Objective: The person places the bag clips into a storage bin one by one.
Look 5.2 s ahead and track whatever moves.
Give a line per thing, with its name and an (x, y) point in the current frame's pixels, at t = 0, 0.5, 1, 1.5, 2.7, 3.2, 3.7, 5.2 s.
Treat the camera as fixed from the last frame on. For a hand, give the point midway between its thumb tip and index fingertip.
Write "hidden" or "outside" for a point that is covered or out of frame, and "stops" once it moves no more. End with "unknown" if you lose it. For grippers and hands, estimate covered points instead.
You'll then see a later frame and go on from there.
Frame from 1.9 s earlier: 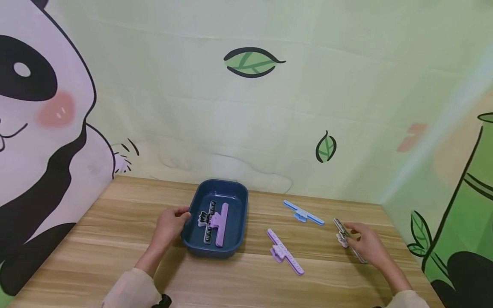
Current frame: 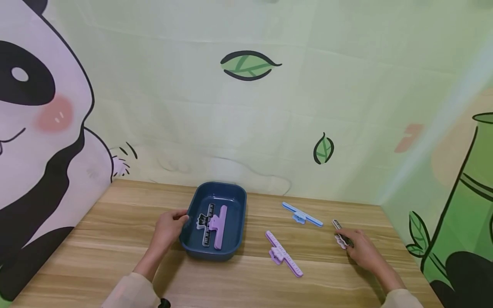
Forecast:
black and white bag clip: (345, 240) (345, 240) (346, 240) (351, 239) (356, 220) (350, 217) (337, 215) (282, 207)
right hand: (332, 233) (331, 233) (332, 232) (336, 227) (343, 208) (339, 205) (326, 202) (275, 195)

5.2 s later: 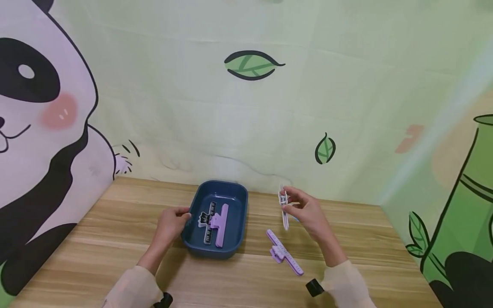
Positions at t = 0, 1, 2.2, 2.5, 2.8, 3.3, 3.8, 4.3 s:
black and white bag clip: (283, 206) (245, 205) (226, 204) (227, 209) (225, 214) (225, 218) (228, 225) (229, 225)
right hand: (276, 194) (242, 193) (223, 192) (224, 197) (223, 202) (223, 206) (226, 207) (239, 205)

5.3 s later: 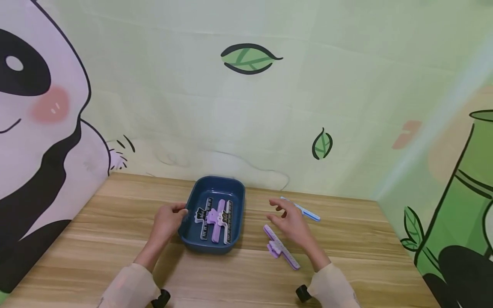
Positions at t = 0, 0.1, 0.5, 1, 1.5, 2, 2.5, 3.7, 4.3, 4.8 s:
purple bag clip: (280, 246) (280, 246) (280, 246) (280, 246) (280, 246) (279, 245) (279, 246) (283, 246) (294, 229) (298, 216)
right hand: (264, 205) (266, 205) (272, 208) (272, 214) (269, 228) (267, 239) (267, 240) (274, 231) (284, 215) (288, 202)

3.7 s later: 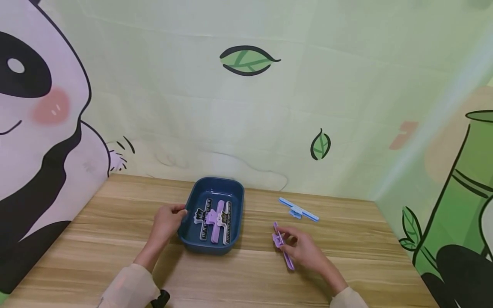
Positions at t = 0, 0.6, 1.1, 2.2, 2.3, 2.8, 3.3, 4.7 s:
purple bag clip: (282, 246) (292, 228) (295, 215) (278, 213) (274, 213) (259, 213) (246, 212) (228, 212)
right hand: (273, 231) (283, 215) (287, 203) (270, 200) (267, 200) (253, 199) (241, 198) (225, 198)

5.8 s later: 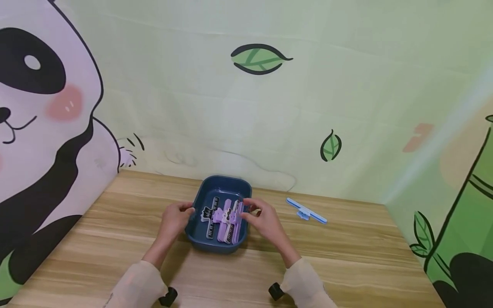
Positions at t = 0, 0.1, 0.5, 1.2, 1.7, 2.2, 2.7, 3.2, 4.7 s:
right hand: (240, 203) (243, 204) (254, 204) (274, 206) (289, 208) (301, 208) (304, 208) (302, 207) (294, 206)

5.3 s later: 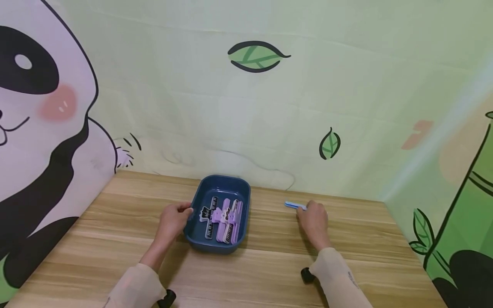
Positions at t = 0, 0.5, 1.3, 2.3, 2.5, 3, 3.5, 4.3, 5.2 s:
light blue bag clip: (305, 208) (308, 209) (310, 203) (313, 196) (313, 196) (309, 195) (297, 195) (269, 195) (237, 198)
right hand: (296, 208) (302, 205) (305, 199) (309, 194) (309, 193) (306, 193) (294, 193) (269, 194) (239, 193)

